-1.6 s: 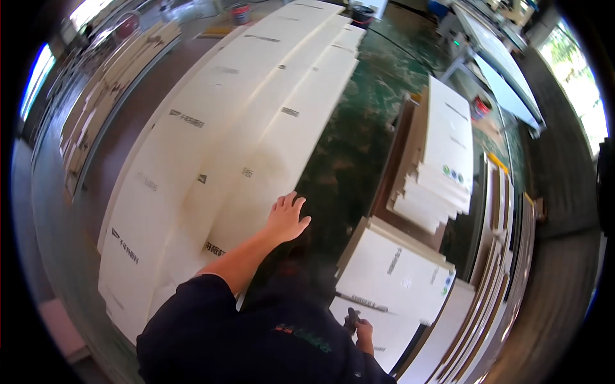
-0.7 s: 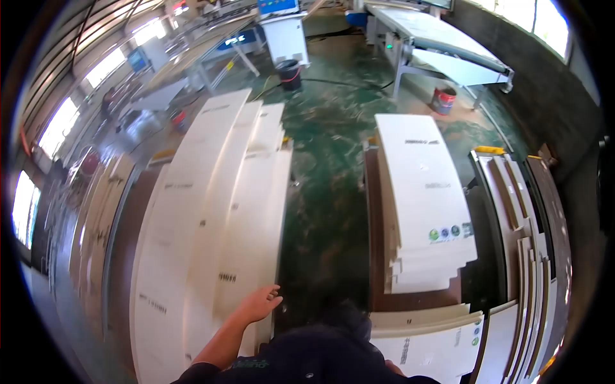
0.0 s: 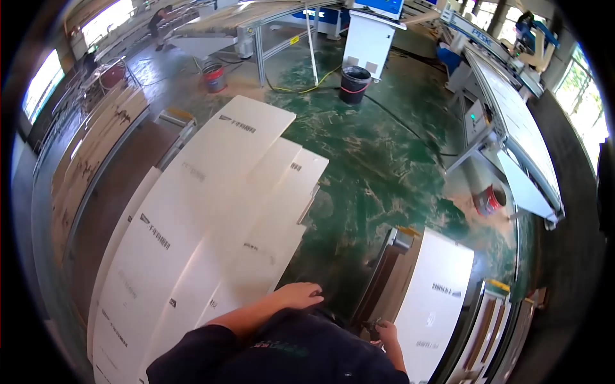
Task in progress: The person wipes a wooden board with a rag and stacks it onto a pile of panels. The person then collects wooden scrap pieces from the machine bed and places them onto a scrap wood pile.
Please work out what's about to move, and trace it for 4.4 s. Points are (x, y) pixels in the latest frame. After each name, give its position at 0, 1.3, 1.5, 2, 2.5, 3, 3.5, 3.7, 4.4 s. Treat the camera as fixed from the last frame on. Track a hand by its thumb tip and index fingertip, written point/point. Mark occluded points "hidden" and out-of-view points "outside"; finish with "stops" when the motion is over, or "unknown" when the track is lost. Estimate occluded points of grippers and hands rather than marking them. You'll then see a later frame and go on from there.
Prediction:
dirty brown rag: (373, 329) (368, 94) (333, 74) (309, 88) (308, 80) (240, 58) (181, 48) (182, 42) (184, 24)
long thin white wood strip: (311, 44) (311, 44) (311, 44) (308, 28) (300, 23) (321, 21) (321, 21) (321, 21) hidden
left hand: (322, 299)/(318, 292) (342, 85)/(334, 85) (320, 69)/(314, 73) (275, 103)/(270, 114) (241, 81)/(240, 88) (196, 90)/(195, 95) (185, 107)/(185, 109) (164, 92)/(164, 94) (165, 47)/(166, 49)
right hand: (377, 327)/(377, 327) (368, 90)/(366, 90) (332, 72)/(331, 72) (309, 82)/(308, 83) (307, 78)/(308, 80) (240, 56)/(241, 57) (184, 47)/(184, 47) (182, 41)/(183, 41) (185, 24)/(185, 23)

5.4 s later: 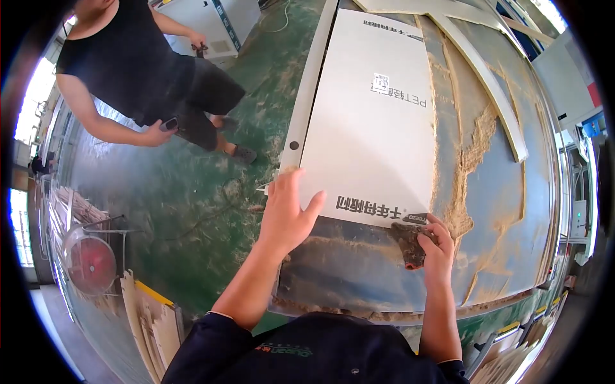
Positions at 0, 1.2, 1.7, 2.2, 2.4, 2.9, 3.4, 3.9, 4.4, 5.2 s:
dirty brown rag: (409, 244) (409, 246) (409, 247) (408, 247) (409, 247) (408, 247) (413, 249) (417, 281) (460, 262) (434, 231)
white printed rectangular board: (371, 115) (371, 115) (371, 115) (371, 115) (371, 115) (376, 115) (380, 117) (397, 142) (399, 151) (401, 159)
left hand: (321, 196)/(301, 171) (322, 204)/(307, 177) (330, 207)/(315, 180) (329, 207)/(316, 182) (329, 208)/(316, 183) (331, 208)/(317, 183) (332, 212)/(326, 196) (336, 247)/(333, 235) (332, 253)/(321, 230) (419, 281)/(412, 261)
right hand: (421, 236)/(423, 230) (420, 241)/(422, 235) (420, 241)/(421, 236) (419, 242)/(422, 236) (419, 242)/(422, 237) (420, 241)/(422, 237) (425, 242)/(426, 238) (430, 278)/(433, 272) (467, 258)/(467, 258) (448, 231)/(444, 226)

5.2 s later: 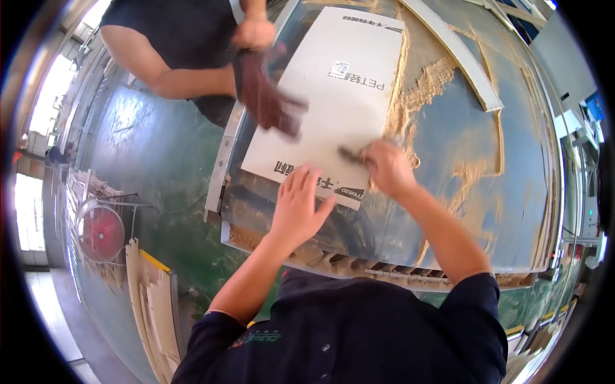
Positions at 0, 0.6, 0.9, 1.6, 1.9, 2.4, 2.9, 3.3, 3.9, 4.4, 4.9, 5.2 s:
dirty brown rag: (356, 156) (403, 56) (448, 48) (490, 110) (477, 111) (490, 187) (491, 329) (473, 350) (521, 319) (556, 286) (570, 276) (569, 279)
white printed rectangular board: (333, 102) (281, 79) stops
left hand: (328, 198)/(316, 171) (334, 238)/(330, 209) (303, 269)/(305, 259) (325, 277)/(326, 266) (332, 274)/(331, 262) (335, 291)/(337, 277) (384, 309)/(387, 299) (455, 344)/(455, 334) (525, 318)/(524, 313) (559, 280)/(558, 278) (571, 276)/(571, 270) (571, 277)/(571, 271)
right hand: (374, 157)/(367, 151) (418, 62)/(416, 57) (452, 43)/(455, 42) (498, 105)/(493, 101) (484, 101)/(481, 97) (501, 176)/(497, 170) (500, 329)/(503, 323) (480, 347)/(479, 347) (524, 322)/(527, 320) (562, 297)/(566, 294) (571, 274)/(574, 268) (572, 272)/(576, 267)

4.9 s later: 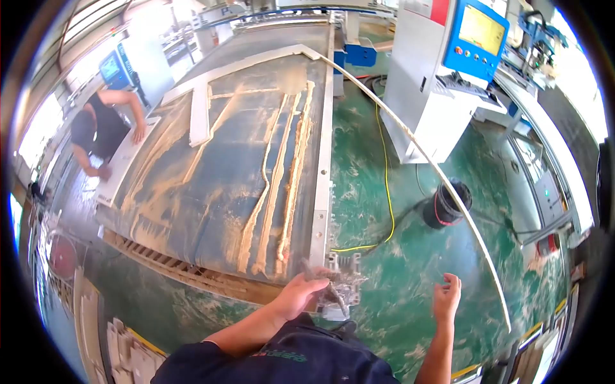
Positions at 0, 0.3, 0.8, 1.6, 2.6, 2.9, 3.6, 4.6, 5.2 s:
dirty brown rag: (332, 285) (342, 293) (397, 286) (457, 266) (446, 241) (440, 242) (425, 247) (429, 242) (454, 252)
long thin white wood strip: (432, 163) (432, 163) (432, 163) (408, 160) (458, 116) (481, 63) (486, 62) (447, 155) (447, 171)
branched white board offcut: (201, 80) (201, 80) (201, 80) (201, 80) (201, 80) (240, 72) (220, 81) (227, 77) (227, 77)
left hand: (324, 282)/(333, 273) (332, 286)/(340, 276) (395, 282)/(397, 275) (459, 262)/(454, 258) (448, 234)/(449, 232) (441, 236)/(441, 234) (425, 240)/(426, 237) (430, 235)/(429, 235) (456, 245)/(454, 246)
right hand: (437, 288)/(446, 277) (449, 284)/(458, 273) (484, 286)/(494, 277) (466, 274)/(468, 275) (566, 189)/(568, 190) unknown

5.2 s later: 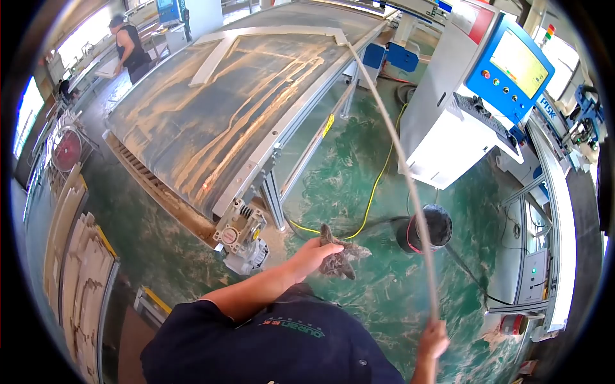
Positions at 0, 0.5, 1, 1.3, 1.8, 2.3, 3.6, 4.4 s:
dirty brown rag: (339, 254) (344, 266) (348, 264) (339, 256) (375, 215) (432, 197) (304, 275) (323, 147)
long thin white wood strip: (410, 182) (413, 203) (391, 191) (382, 172) (392, 172) (408, 194) (467, 170) (416, 62)
left hand: (343, 247)/(346, 249) (345, 257)/(348, 257) (350, 256)/(353, 258) (341, 248)/(345, 251) (373, 203)/(379, 209) (428, 192)/(440, 195) (304, 264)/(307, 268) (315, 138)/(317, 140)
right hand: (433, 321)/(436, 328) (422, 331)/(423, 333) (393, 320)/(391, 329) (381, 314)/(379, 325) (400, 327)/(404, 337) (390, 350)/(393, 355) (450, 211)/(446, 219) (400, 81)/(400, 86)

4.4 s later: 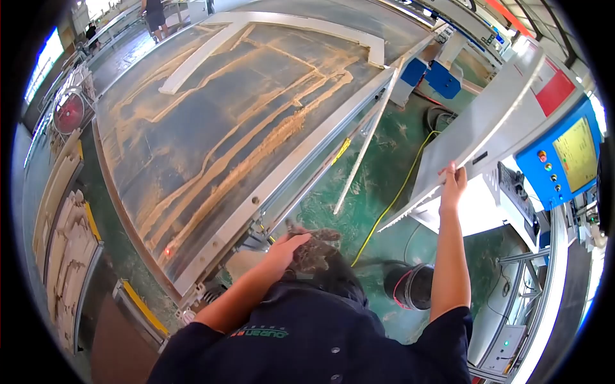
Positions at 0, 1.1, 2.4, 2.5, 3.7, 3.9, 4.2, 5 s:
dirty brown rag: (312, 250) (275, 111) (238, 93) (240, 104) (199, 301) (206, 300) (206, 300) hidden
long thin white wood strip: (482, 142) (393, 102) (408, 53) (406, 51) (317, 77) (324, 83) (364, 88) (420, 81)
left hand: (304, 235)/(308, 233) (277, 82)/(276, 86) (246, 61)/(241, 65) (246, 69)/(241, 74) (184, 325)/(176, 324) (174, 329)/(160, 335) (165, 291)/(151, 289) (236, 91)/(216, 85)
right hand: (452, 163)/(447, 169) (380, 115)/(381, 117) (401, 70)/(405, 72) (400, 71)/(405, 73) (323, 115)/(335, 103) (326, 125)/(340, 118) (358, 123)/(364, 115) (407, 101)/(409, 102)

